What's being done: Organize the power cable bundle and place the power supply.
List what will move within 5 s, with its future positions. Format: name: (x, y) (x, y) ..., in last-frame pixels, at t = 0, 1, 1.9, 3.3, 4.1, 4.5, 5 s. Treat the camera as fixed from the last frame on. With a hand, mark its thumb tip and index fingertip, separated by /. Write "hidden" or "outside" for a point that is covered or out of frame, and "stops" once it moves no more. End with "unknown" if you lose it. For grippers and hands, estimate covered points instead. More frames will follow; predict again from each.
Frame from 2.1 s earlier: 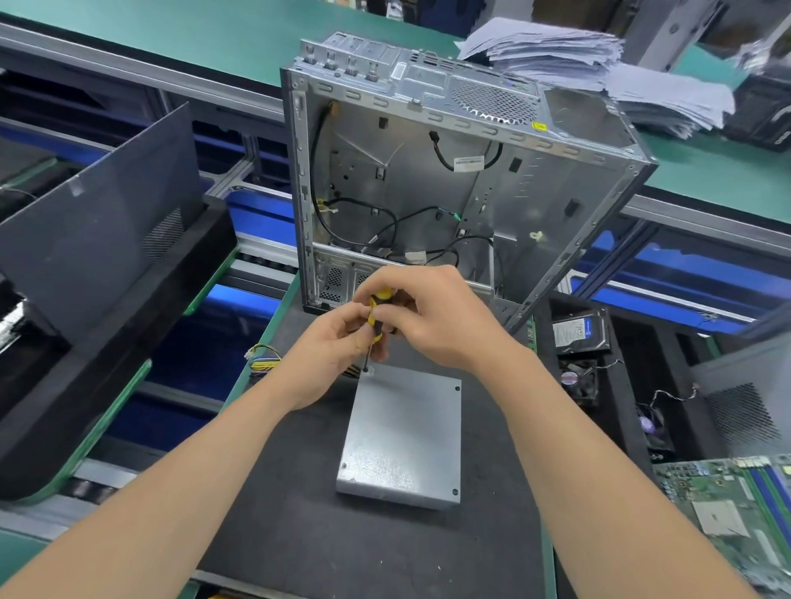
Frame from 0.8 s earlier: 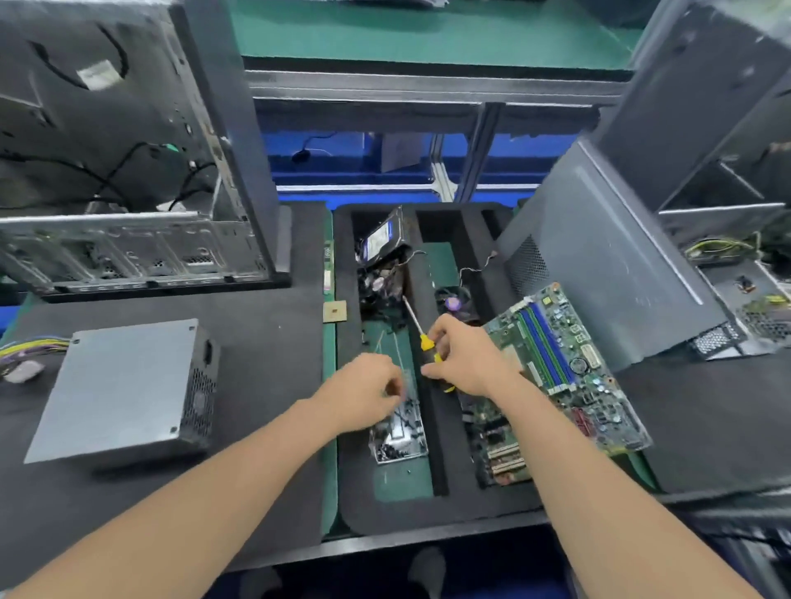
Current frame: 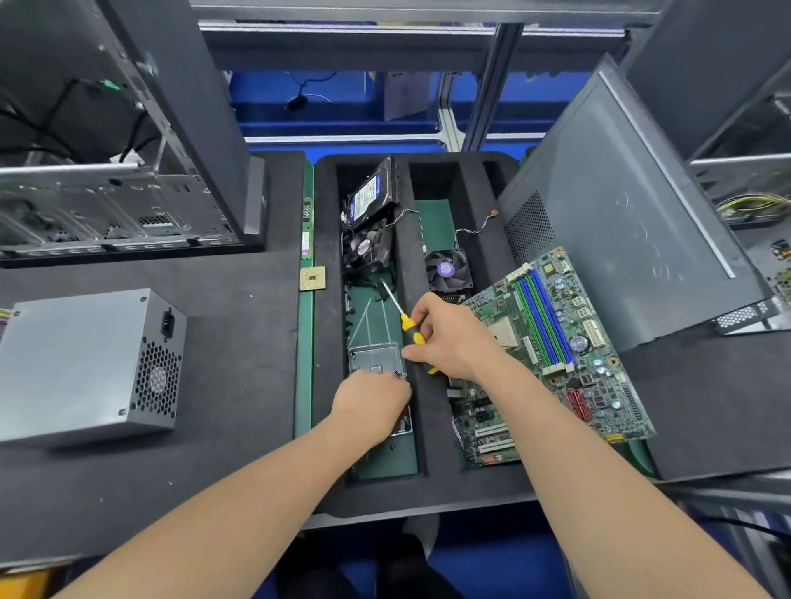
yellow and black screwdriver: (409, 325) (411, 326) (411, 323) (133, 283) outside outside outside
left hand: (371, 400)/(383, 401) (395, 411)/(390, 404) (389, 401)/(389, 392) (48, 258)/(56, 255) outside outside outside
right hand: (402, 350)/(416, 324) (406, 351)/(418, 325) (405, 348)/(418, 324) (164, 297)/(131, 281) outside outside outside

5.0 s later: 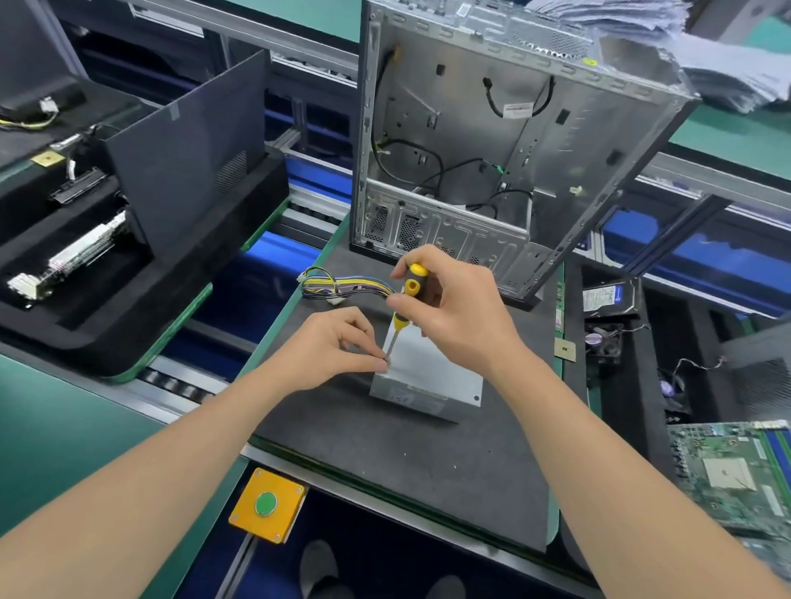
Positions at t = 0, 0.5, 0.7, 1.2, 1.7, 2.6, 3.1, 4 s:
left hand: (389, 364)/(390, 357) (385, 364)/(385, 356) (382, 363)/(387, 356) (386, 359)/(399, 352) (391, 354)/(408, 340) (395, 317)/(413, 321) (405, 317)/(424, 316) (414, 308)/(421, 332)
right hand: (393, 298)/(400, 280) (385, 310)/(390, 289) (383, 315)/(388, 296) (389, 307)/(387, 294) (381, 295)/(412, 298) (397, 304)/(392, 298) (392, 294)/(415, 293) (407, 287)/(431, 298)

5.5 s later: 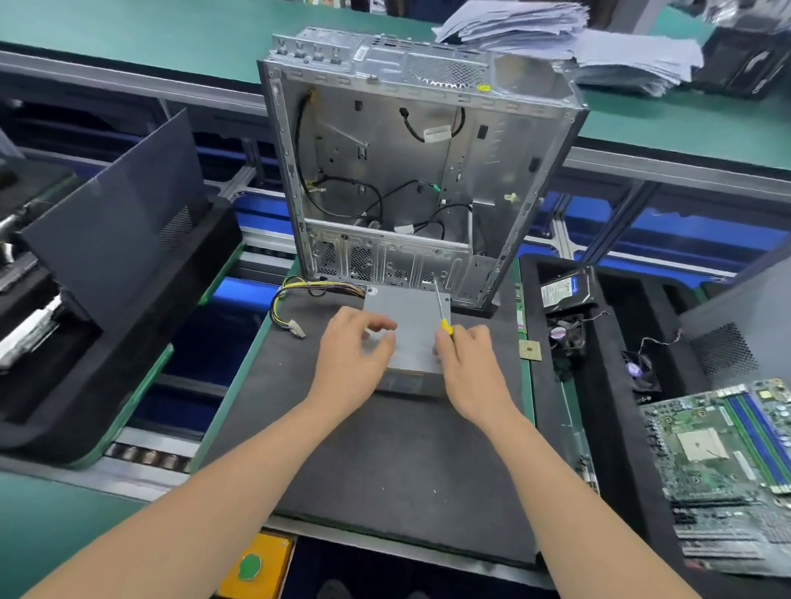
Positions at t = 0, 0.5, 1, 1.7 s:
yellow and black screwdriver: (446, 325) (315, 396) outside outside
left hand: (389, 336)/(393, 327) (305, 413)/(308, 404) outside outside
right hand: (441, 335)/(437, 354) (319, 394)/(312, 399) outside outside

